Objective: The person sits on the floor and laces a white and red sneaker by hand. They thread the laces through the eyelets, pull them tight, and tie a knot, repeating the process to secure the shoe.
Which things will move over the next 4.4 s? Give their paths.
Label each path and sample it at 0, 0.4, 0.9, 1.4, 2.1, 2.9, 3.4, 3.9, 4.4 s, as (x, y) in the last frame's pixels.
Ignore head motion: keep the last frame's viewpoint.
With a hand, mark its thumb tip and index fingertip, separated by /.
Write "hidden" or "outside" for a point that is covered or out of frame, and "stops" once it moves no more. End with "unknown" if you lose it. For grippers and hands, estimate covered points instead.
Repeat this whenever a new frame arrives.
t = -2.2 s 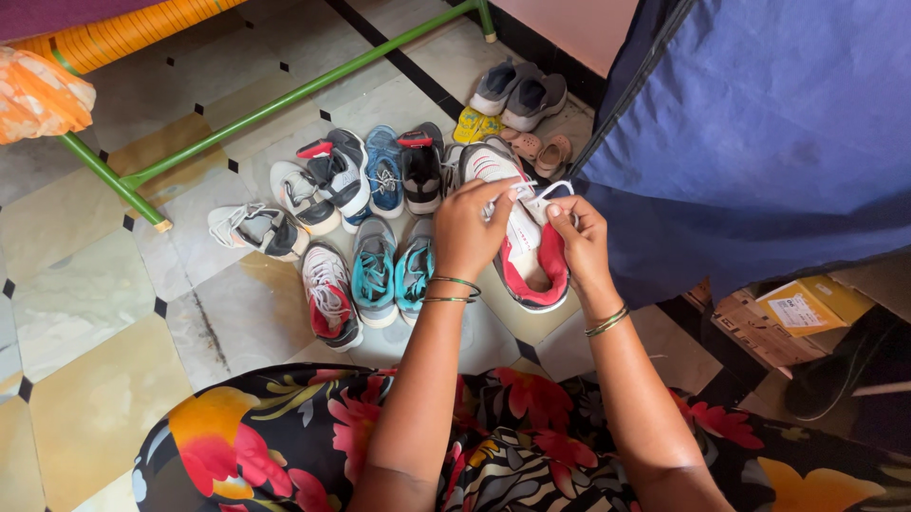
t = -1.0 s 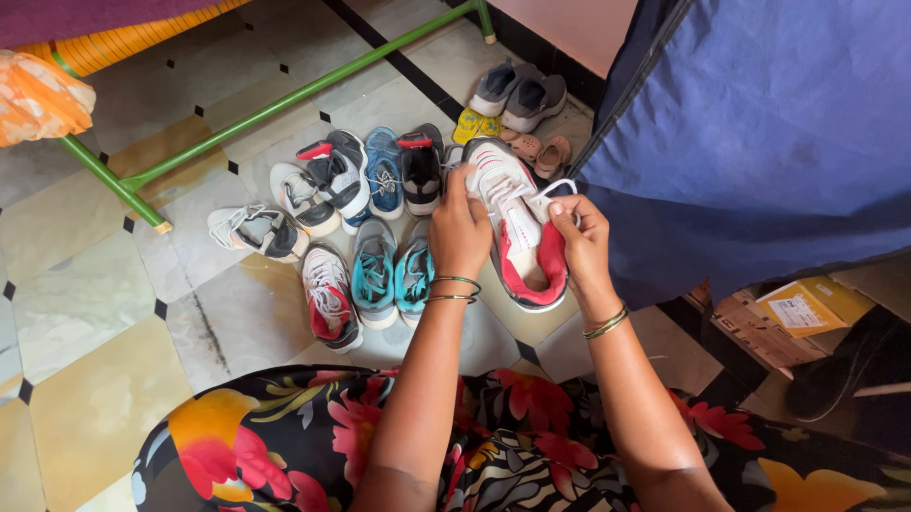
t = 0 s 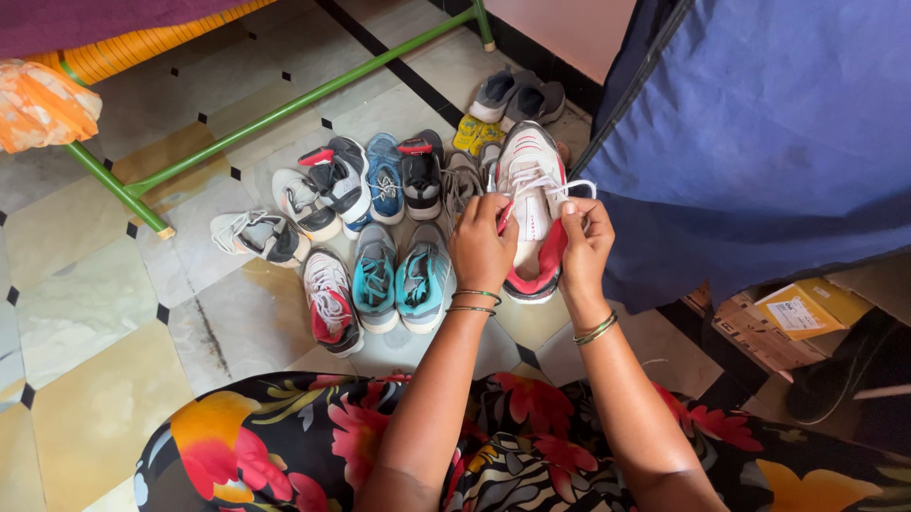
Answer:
white and red sneaker: (531, 212) (533, 210) (497, 211) (524, 210) (529, 197) (541, 208) (543, 214) (546, 221) (544, 228)
white shoelace: (555, 191) (558, 189) (547, 215) (583, 214) (561, 225) (548, 241) (549, 239) (551, 244) (563, 255)
left hand: (509, 215)/(503, 205) (521, 217)/(504, 205) (467, 226)/(471, 210) (480, 226)/(488, 211) (497, 219)/(505, 209) (511, 231)/(518, 226) (519, 233)/(524, 227) stops
right hand: (570, 204)/(563, 207) (578, 203)/(570, 205) (587, 229)/(567, 207) (647, 184)/(644, 183) (583, 212)/(578, 209) (556, 200)/(551, 205) (541, 221)/(544, 205) (546, 223)/(548, 214) (593, 195)/(590, 211)

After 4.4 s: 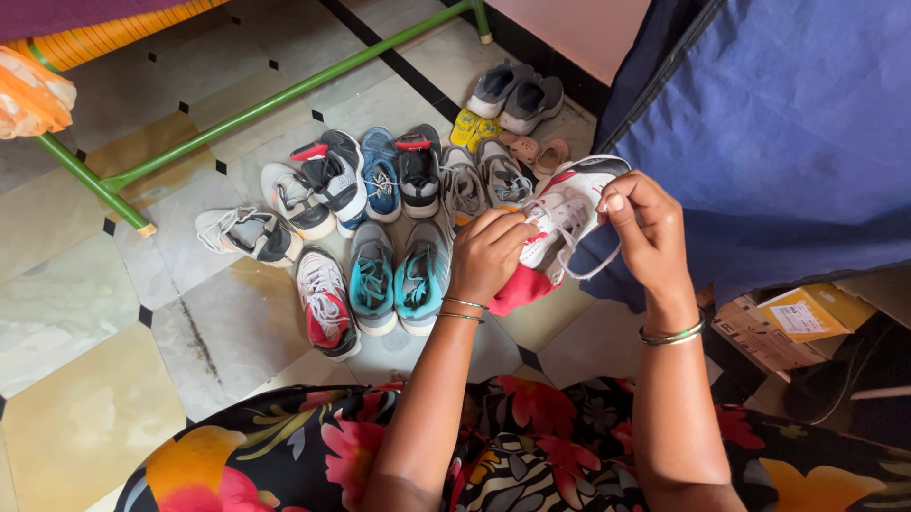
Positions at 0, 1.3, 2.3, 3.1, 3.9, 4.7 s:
white and red sneaker: (555, 228) (557, 236) (556, 245) (553, 246) (554, 264) (554, 248)
white shoelace: (575, 256) (562, 257) (564, 259) (560, 261) (539, 225) (528, 213)
right hand: (607, 195)/(603, 211) (556, 229)/(556, 219) (566, 237)/(562, 222) (559, 248)/(550, 230) (546, 228)/(547, 215) (533, 230)/(538, 216)

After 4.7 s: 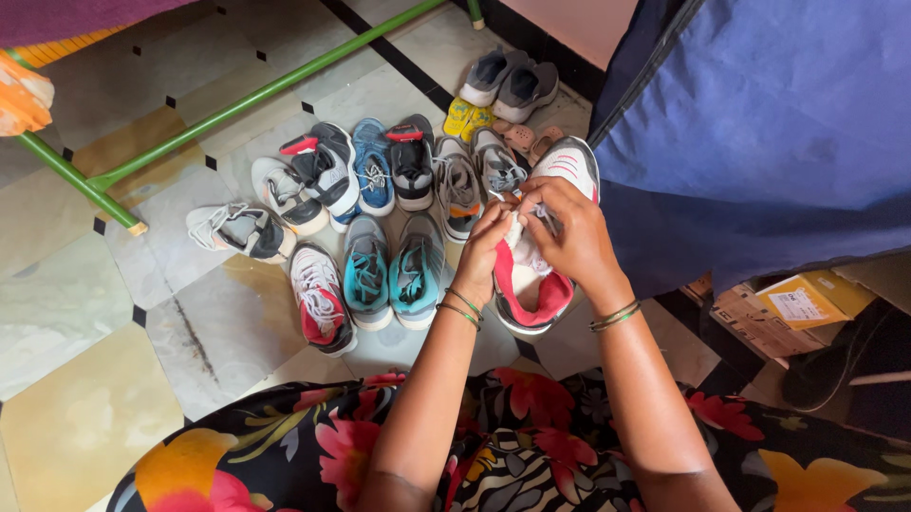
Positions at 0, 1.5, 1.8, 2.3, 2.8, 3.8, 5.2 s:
white and red sneaker: (545, 239) (521, 304) (521, 304) (521, 304) (521, 303) (510, 203) (519, 207)
white shoelace: (518, 203) (522, 251) (515, 253) (520, 257) (520, 265) (554, 232) (564, 197)
left hand: (507, 217)/(517, 206) (521, 242)/(519, 235) (509, 244)/(504, 250) (496, 235)/(501, 261) (482, 274)/(504, 288) (530, 206)/(512, 234) (553, 213)/(541, 242)
right hand: (523, 221)/(527, 207) (527, 244)/(525, 243) (518, 251)/(517, 248) (517, 253)/(517, 249) (535, 255)/(536, 254) (565, 227)/(571, 218) (567, 221)/(571, 211)

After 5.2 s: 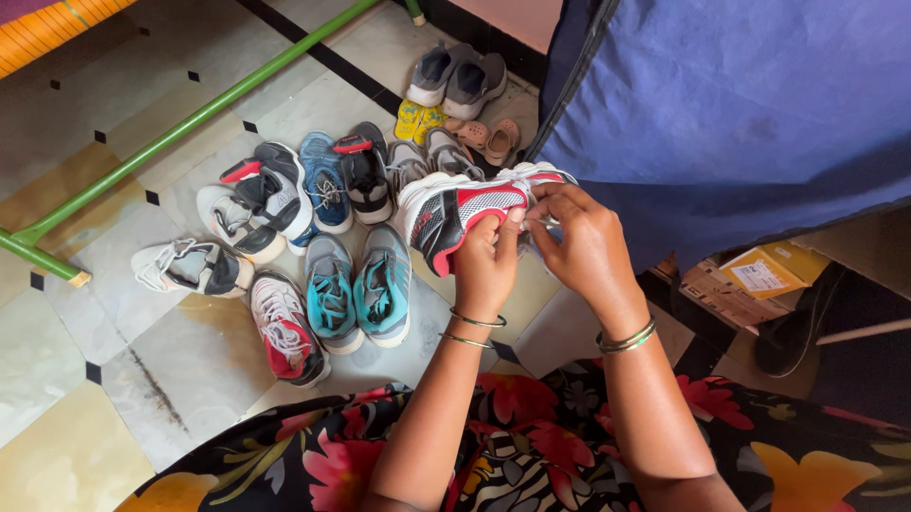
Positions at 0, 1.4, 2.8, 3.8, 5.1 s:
white and red sneaker: (481, 213) (509, 243) (551, 225) (621, 266) (633, 309)
white shoelace: (527, 199) (521, 245) (548, 226) (609, 298) (619, 341)
left hand: (517, 215)/(509, 245) (509, 228)/(511, 216) (551, 226)/(549, 226) (617, 237)/(617, 242) (624, 277)/(625, 274)
right hand: (532, 223)/(534, 213) (524, 218)/(521, 211) (559, 209)/(563, 202) (642, 244)/(647, 230) (637, 284)/(649, 278)

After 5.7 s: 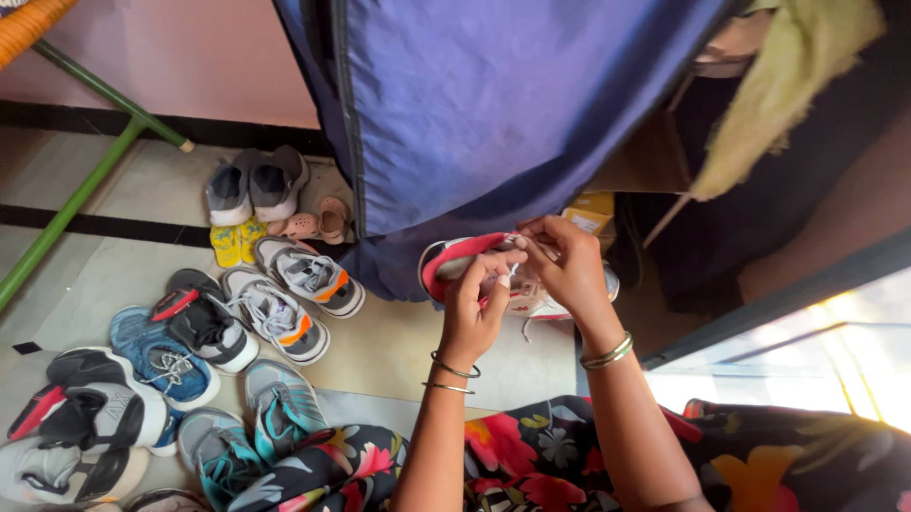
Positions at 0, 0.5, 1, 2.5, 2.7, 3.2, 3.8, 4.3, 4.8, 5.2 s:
white and red sneaker: (515, 277) (524, 261) (510, 264) (467, 212) (490, 197) (527, 216) (528, 238) (485, 277) (475, 286) (477, 283)
white shoelace: (515, 276) (535, 276) (513, 267) (466, 225) (490, 213) (531, 219) (479, 242) (479, 257) (474, 263) (472, 267)
left hand: (503, 278)/(504, 277) (519, 294)/(516, 298) (505, 285)/(499, 278) (450, 249)/(435, 220) (474, 232)/(459, 206) (487, 250)/(481, 224) (378, 273)/(386, 244) (461, 245)/(456, 249) (463, 248)/(464, 240) (456, 252)/(457, 250)
right hand: (519, 240)/(523, 232) (542, 237)/(543, 230) (520, 237)/(523, 231) (508, 267)/(512, 256) (504, 239)/(518, 219) (576, 220)/(576, 212) (568, 234)/(570, 224) (516, 258)/(520, 250) stops

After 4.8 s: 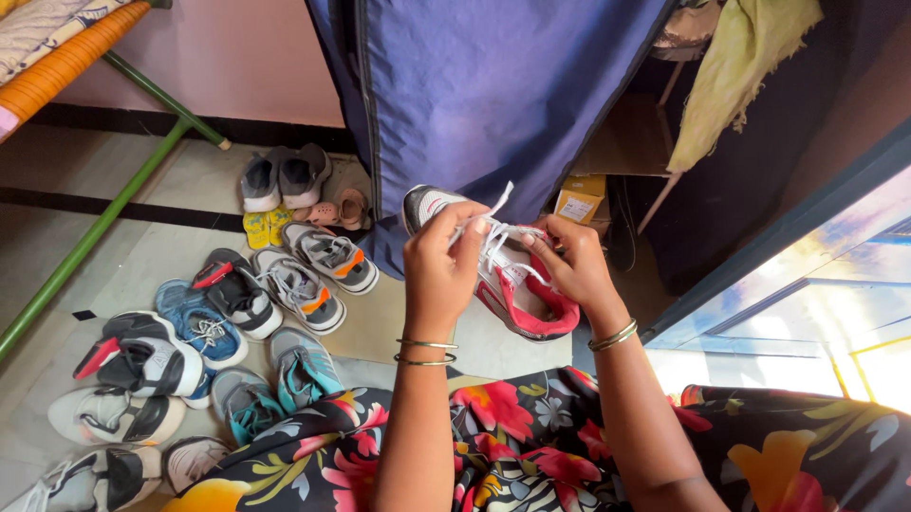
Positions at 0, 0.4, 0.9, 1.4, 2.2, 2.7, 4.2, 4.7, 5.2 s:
white and red sneaker: (491, 265) (493, 261) (490, 261) (488, 263) (482, 265) (481, 266) (489, 276) (480, 285) (486, 290)
white shoelace: (490, 236) (488, 241) (498, 241) (494, 246) (485, 248) (486, 249) (500, 271) (507, 245) (554, 247)
left hand: (480, 220)/(481, 213) (472, 226)/(474, 224) (496, 236)/(493, 233) (489, 239)/(484, 233) (471, 237)/(463, 238) (478, 243)/(474, 240) (485, 249)/(486, 243) (482, 258)/(482, 252) (490, 264)/(484, 261)
right hand: (525, 239)/(528, 236) (529, 236)/(532, 232) (526, 239)/(524, 233) (524, 242)/(521, 231) (515, 245)/(517, 236) (514, 246)/(515, 237) (502, 243)/(498, 235) (531, 225)/(524, 230) (656, 190)/(645, 194)

